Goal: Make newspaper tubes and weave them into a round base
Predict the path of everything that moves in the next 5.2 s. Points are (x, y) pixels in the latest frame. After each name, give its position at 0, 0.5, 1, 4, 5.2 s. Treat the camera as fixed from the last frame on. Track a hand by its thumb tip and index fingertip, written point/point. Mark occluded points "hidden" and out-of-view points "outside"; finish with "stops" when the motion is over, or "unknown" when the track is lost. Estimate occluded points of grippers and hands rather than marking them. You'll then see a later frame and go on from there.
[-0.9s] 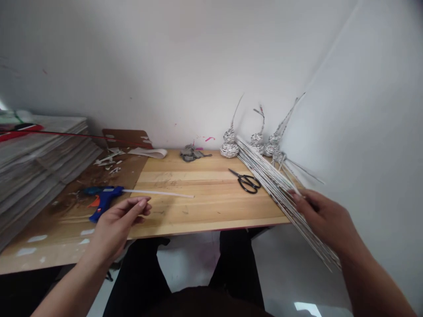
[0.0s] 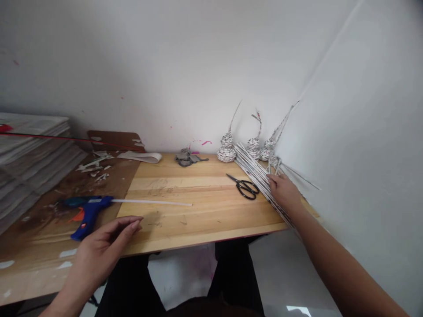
long white newspaper strip: (141, 157) (141, 157) (144, 161) (168, 249) (166, 247)
left hand: (138, 223)/(139, 220) (150, 218)/(155, 213) (147, 218)/(153, 214) (171, 212)/(175, 210) (169, 209)/(174, 212)
right hand: (271, 179)/(268, 176) (189, 173)/(189, 175) (159, 152)/(158, 154) unknown

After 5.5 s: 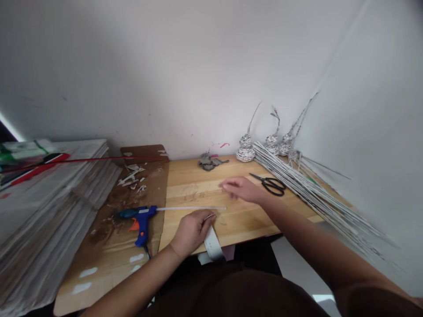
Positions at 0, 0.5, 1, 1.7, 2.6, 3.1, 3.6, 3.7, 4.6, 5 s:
long white newspaper strip: (213, 246) (211, 244) (209, 242) (234, 204) (239, 207) (237, 206) (238, 215) (239, 221) (239, 216) (240, 213)
crumpled gray cloth: (210, 162) (208, 163) (212, 167) (225, 162) (211, 168) (202, 160) stops
blue hot glue gun: (142, 217) (142, 217) (142, 217) (142, 217) (142, 217) (142, 217) (142, 217) (142, 217) (142, 218) (136, 198)
left hand: (213, 218)/(217, 219) (213, 222)/(215, 223) (211, 218)/(215, 220) (232, 174)/(226, 166) (216, 168)/(212, 174) (203, 159)/(196, 151) (198, 188)/(201, 199) (193, 203)/(194, 202) (148, 234)/(137, 218) (140, 212)/(131, 200)
right hand: (224, 187)/(220, 188) (208, 161)/(209, 163) (214, 165)/(212, 163) (230, 157)/(224, 174) (225, 169)/(221, 176) (223, 172)/(222, 179) (223, 171)/(221, 175) (223, 171)/(221, 175) (222, 177)/(221, 180) (222, 177)/(221, 180)

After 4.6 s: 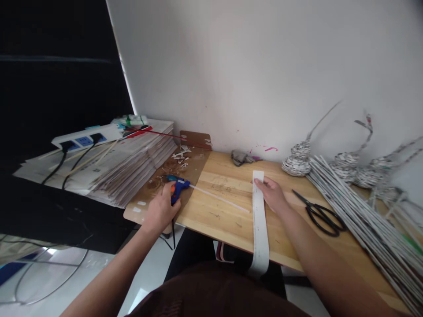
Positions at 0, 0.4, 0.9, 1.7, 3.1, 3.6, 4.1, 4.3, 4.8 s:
long white newspaper strip: (260, 227) (261, 225) (262, 223) (260, 220) (273, 217) (254, 190) (240, 218) (235, 217) (239, 213)
blue hot glue gun: (178, 186) (178, 170) (190, 171) (178, 175) stops
left hand: (178, 199)/(174, 184) (177, 181)/(175, 169) (186, 182)/(188, 173) (181, 186)/(173, 177) (244, 274)/(261, 287) (234, 259)/(242, 257) (229, 277)/(239, 278) (225, 199)/(231, 204) (254, 175)/(256, 171)
right hand: (254, 180)/(253, 183) (255, 180)/(253, 184) (253, 180)/(252, 184) (257, 178)/(254, 180) (290, 136)/(271, 139) (302, 120)/(279, 125) (245, 184)/(235, 193) (243, 178)/(235, 188) (251, 166)/(251, 176)

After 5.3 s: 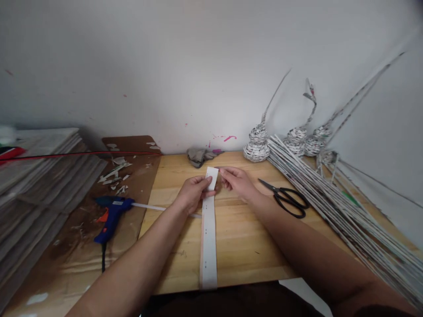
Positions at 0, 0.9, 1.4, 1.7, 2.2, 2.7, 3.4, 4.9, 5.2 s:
left hand: (216, 177)/(216, 181) (218, 175)/(217, 180) (217, 174)/(215, 181) (218, 175)/(215, 180) (216, 173)/(214, 179) (219, 175)/(214, 181) (218, 178)/(218, 183) (213, 171)/(214, 179) (211, 170)/(212, 175)
right hand: (219, 169)/(216, 174) (217, 175)/(211, 180) (215, 177)/(208, 177) (216, 176)/(209, 178) (217, 176)/(212, 180) (215, 177)/(211, 176) (218, 175)/(218, 179) (193, 158)/(195, 158) (202, 161)/(207, 169)

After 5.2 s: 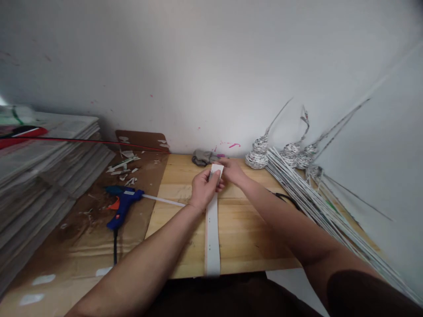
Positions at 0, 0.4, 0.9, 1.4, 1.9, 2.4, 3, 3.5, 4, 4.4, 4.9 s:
left hand: (222, 170)/(221, 175) (229, 176)/(226, 182) (232, 180)/(228, 187) (233, 181)/(231, 187) (231, 179)/(229, 186) (232, 180)/(229, 187) (233, 182)/(231, 190) stops
right hand: (211, 162)/(214, 170) (232, 176)/(225, 178) (231, 180)/(225, 182) (232, 178)/(225, 182) (234, 173)/(227, 178) (231, 181)/(226, 182) (231, 179)/(227, 180) (231, 178)/(227, 180) (233, 174)/(234, 183) (232, 179)/(225, 182) (231, 177)/(226, 182)

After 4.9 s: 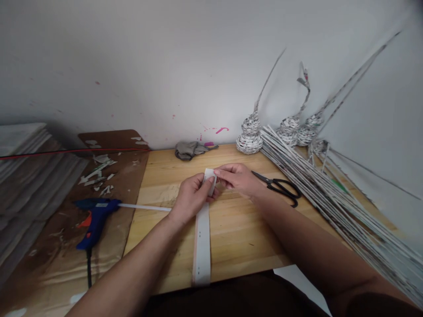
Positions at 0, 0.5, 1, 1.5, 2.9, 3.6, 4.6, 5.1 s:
right hand: (215, 171)/(212, 177) (216, 165)/(219, 177) (215, 172)/(211, 175) (215, 171)/(212, 176) (211, 171)/(221, 178) (214, 172)/(212, 177) stops

